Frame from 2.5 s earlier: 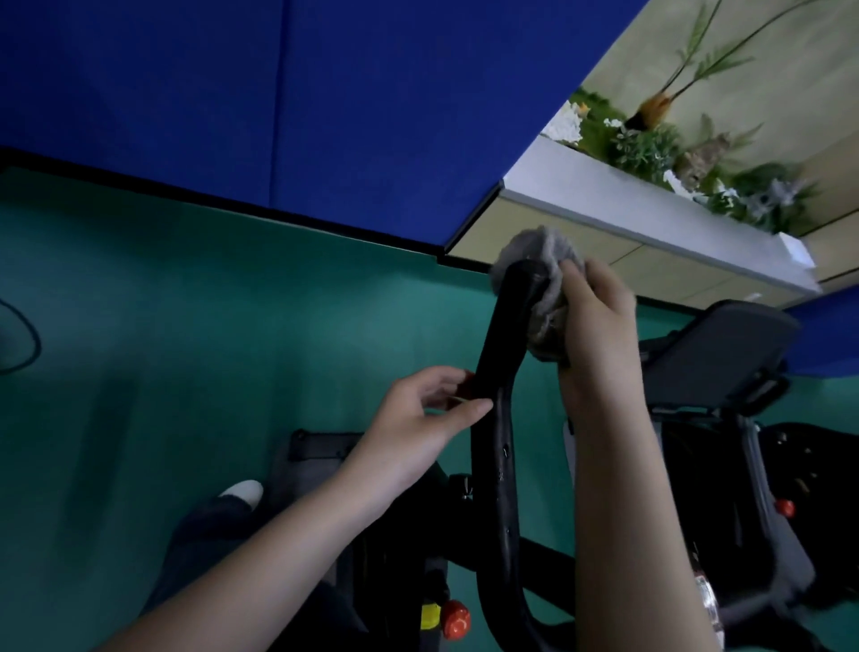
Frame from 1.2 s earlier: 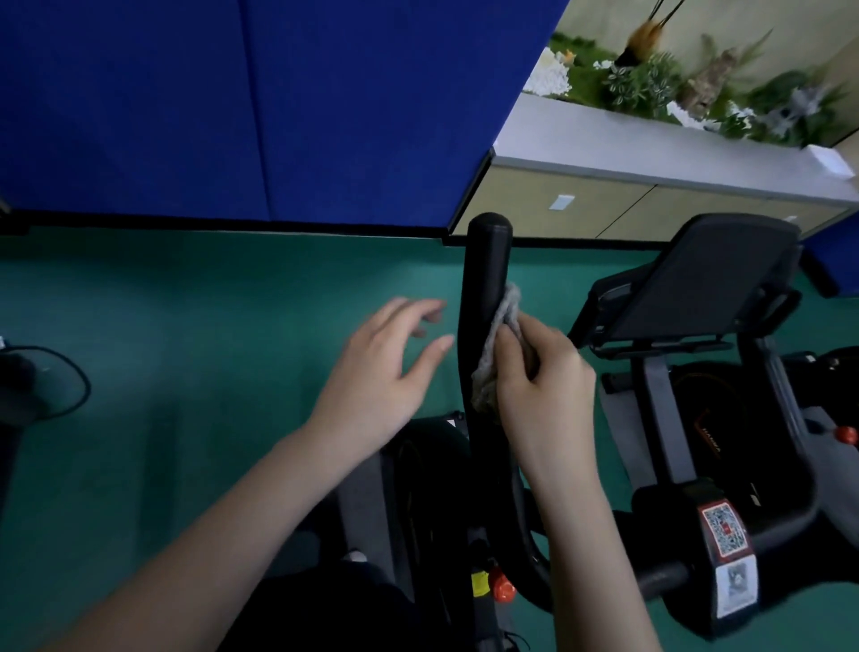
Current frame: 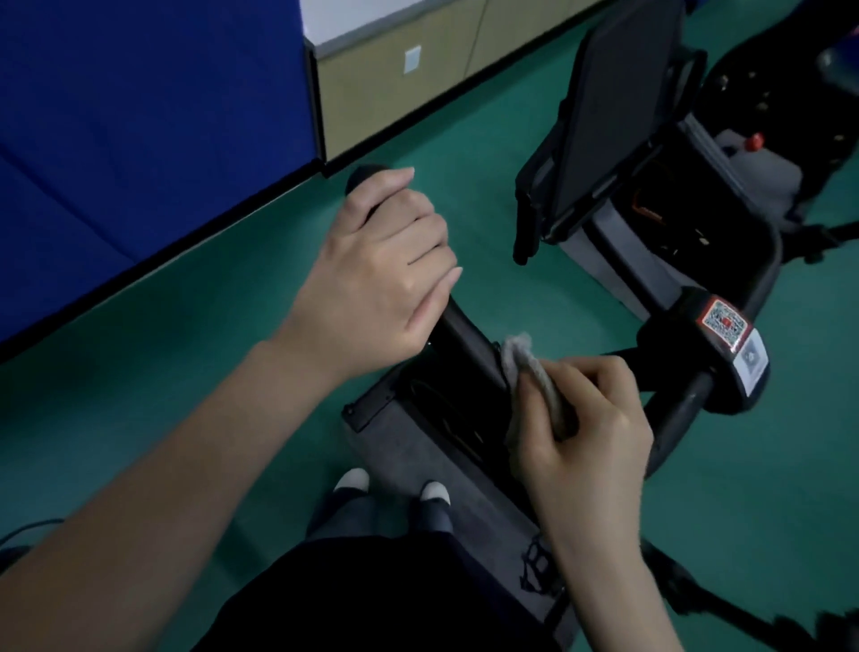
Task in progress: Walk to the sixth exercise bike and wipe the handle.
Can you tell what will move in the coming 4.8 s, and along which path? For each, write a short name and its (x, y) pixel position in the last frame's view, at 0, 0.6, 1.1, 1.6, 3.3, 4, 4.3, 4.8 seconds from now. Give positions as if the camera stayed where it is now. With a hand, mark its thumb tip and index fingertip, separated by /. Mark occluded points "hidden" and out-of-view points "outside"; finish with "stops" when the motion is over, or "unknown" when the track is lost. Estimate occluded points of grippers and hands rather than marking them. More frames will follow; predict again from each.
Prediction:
gray cleaning cloth: (529, 383) (488, 342) (583, 428) (566, 423) (517, 387) (501, 370) (527, 386) (559, 446)
left hand: (449, 244)/(430, 260) (450, 246)/(426, 257) (445, 244)/(420, 256) (450, 257)/(426, 256) (419, 250)/(427, 247) (433, 255)/(427, 257) (480, 306)/(465, 303) (514, 351)/(493, 349)
right hand: (526, 368)/(520, 369) (493, 345)/(495, 332) (589, 419)/(595, 408) (579, 423)/(590, 416) (530, 388)/(540, 391) (481, 302)/(478, 324) (480, 315)/(479, 310) (553, 379)/(541, 398)

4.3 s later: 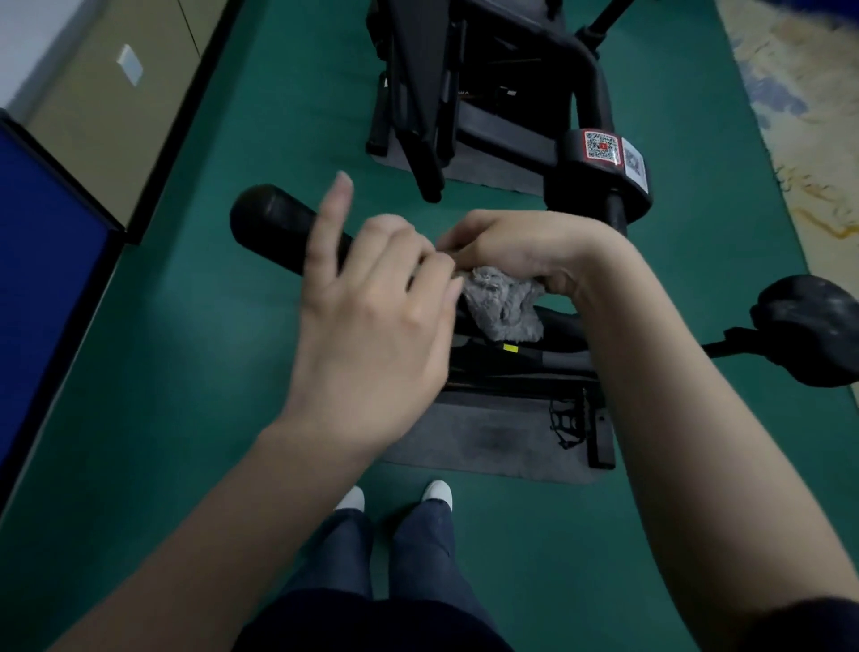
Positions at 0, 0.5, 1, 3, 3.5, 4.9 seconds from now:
gray cleaning cloth: (503, 301) (558, 329) (551, 294) (599, 351) (570, 293) (613, 227)
left hand: (440, 262)/(417, 269) (487, 280)/(463, 291) (505, 288)/(484, 293) (511, 291)/(492, 293) (540, 302)/(520, 298) (586, 281)/(565, 319)
right hand: (426, 271)/(420, 267) (517, 281)/(520, 303) (573, 280)/(567, 292) (626, 341)/(634, 328) (572, 288)/(562, 279) (608, 232)/(600, 231)

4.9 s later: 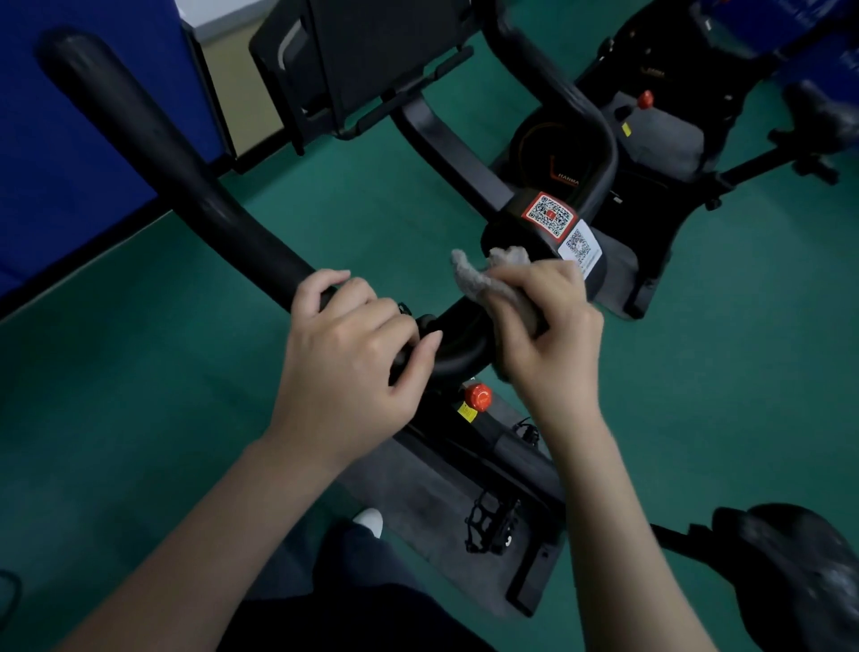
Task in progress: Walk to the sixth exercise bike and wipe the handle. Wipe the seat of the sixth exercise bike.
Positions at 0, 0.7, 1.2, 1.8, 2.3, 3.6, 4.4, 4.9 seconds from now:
gray cleaning cloth: (497, 285) (543, 288) (541, 320) (475, 367) (467, 398) (458, 303) (591, 397) (624, 572)
left hand: (426, 317)/(397, 349) (425, 316)/(397, 346) (424, 315)/(396, 344) (449, 332)/(424, 343) (469, 356)/(452, 338) (466, 362)/(450, 341) (505, 371)/(495, 334) (567, 484)/(576, 447)
right hand: (489, 287)/(482, 282) (557, 305)/(557, 298) (547, 323)/(546, 320) (495, 323)/(495, 323) (463, 355)/(453, 337) (465, 276)/(455, 280) (601, 390)/(592, 376) (638, 568)/(633, 550)

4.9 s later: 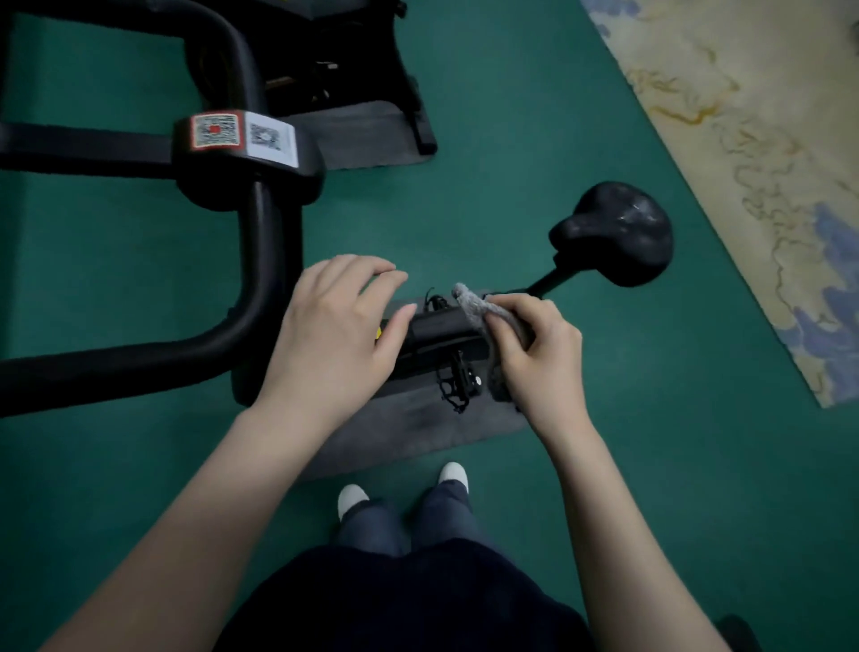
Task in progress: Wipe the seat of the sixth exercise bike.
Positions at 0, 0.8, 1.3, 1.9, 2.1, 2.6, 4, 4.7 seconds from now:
gray cleaning cloth: (486, 323) (730, 409) (808, 394) (775, 266) (745, 241) (714, 187) (654, 183) (585, 217)
left hand: (403, 308)/(392, 281) (607, 381)/(589, 342) (677, 364)/(653, 327) (654, 278)/(624, 256) (637, 268)/(605, 249) (632, 246)/(592, 243) (639, 241)/(608, 249) (606, 244)/(594, 242)
right hand: (491, 312)/(479, 305) (729, 394)/(723, 388) (802, 384)/(800, 376) (765, 260)/(770, 252) (738, 235)/(735, 230) (709, 181)/(706, 181) (654, 175)/(647, 179) (586, 214)/(583, 219)

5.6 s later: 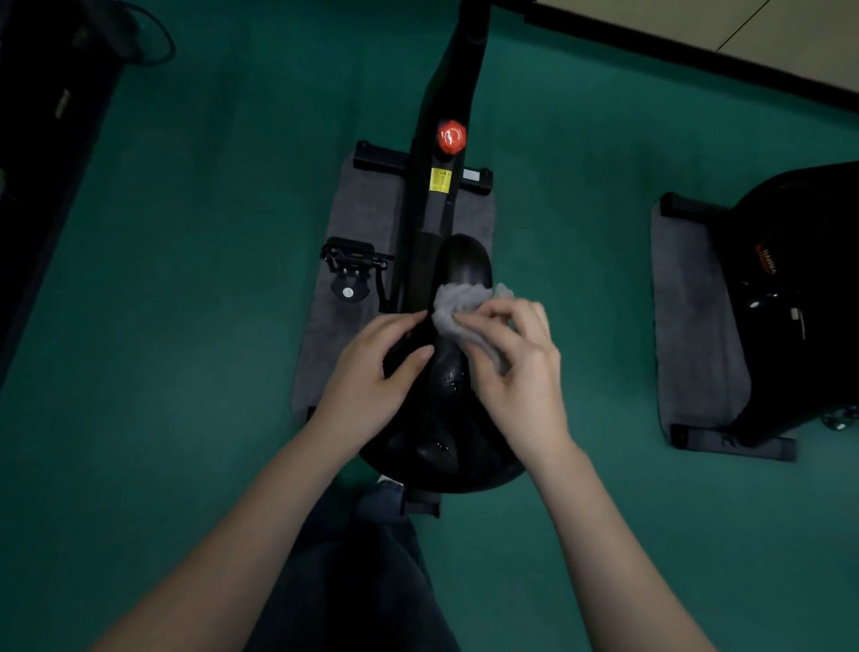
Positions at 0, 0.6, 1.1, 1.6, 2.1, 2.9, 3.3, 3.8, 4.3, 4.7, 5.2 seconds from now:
gray cleaning cloth: (466, 312) (447, 333) (457, 391) (533, 399) (540, 403) (554, 401) (556, 429) (518, 455) (436, 420) (412, 410) (397, 371)
left hand: (431, 346)/(430, 313) (393, 389)/(395, 353) (406, 420)/(395, 352) (408, 428)/(397, 353) (409, 484)/(396, 358) (406, 489)/(400, 363) (403, 487)/(398, 365) (395, 492)/(389, 358) (393, 482)/(382, 361) (382, 473)/(372, 365) (375, 465)/(368, 370)
right hand: (474, 337)/(462, 315) (463, 357)/(444, 339) (472, 417)/(452, 396) (541, 400)/(529, 380) (539, 399)/(530, 381) (556, 388)/(548, 379) (562, 422)/(555, 409) (512, 462)/(524, 446) (426, 443)/(429, 418) (408, 436)/(403, 411) (403, 390)/(381, 368)

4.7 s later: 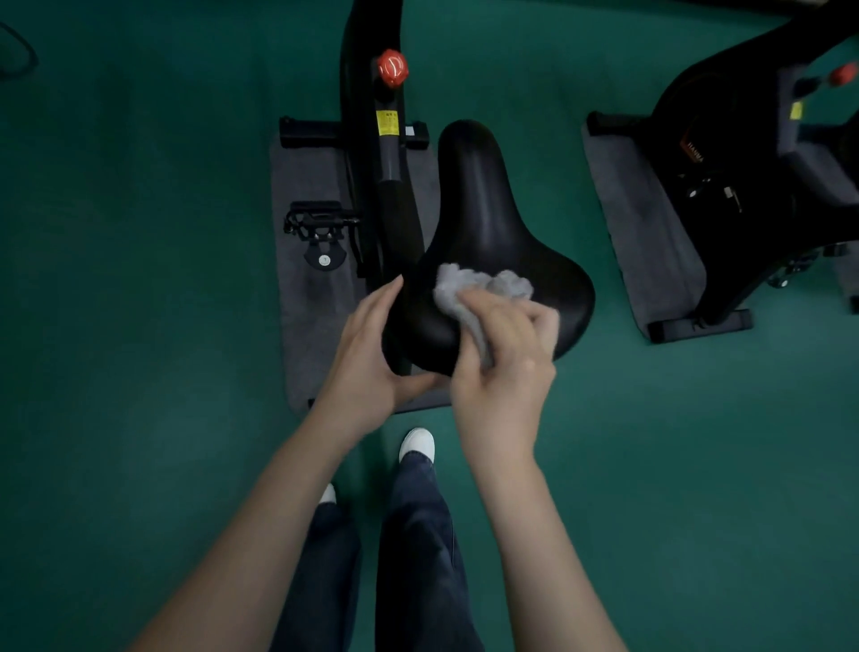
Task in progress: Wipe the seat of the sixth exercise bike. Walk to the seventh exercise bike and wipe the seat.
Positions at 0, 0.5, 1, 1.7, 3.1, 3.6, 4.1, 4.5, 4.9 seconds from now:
gray cleaning cloth: (470, 293) (443, 258) (399, 303) (559, 331) hidden (455, 400) (587, 522) outside outside
left hand: (446, 380)/(403, 279) (437, 373)/(399, 286) (426, 370)/(399, 296) (430, 368)/(404, 284) (407, 344)/(398, 293) (409, 351)/(412, 311) (459, 449)/(452, 390) (703, 565)/(677, 517) outside
right hand: (473, 321)/(461, 297) (454, 277)/(426, 260) (414, 327)/(388, 313) (571, 332)/(573, 315) unknown

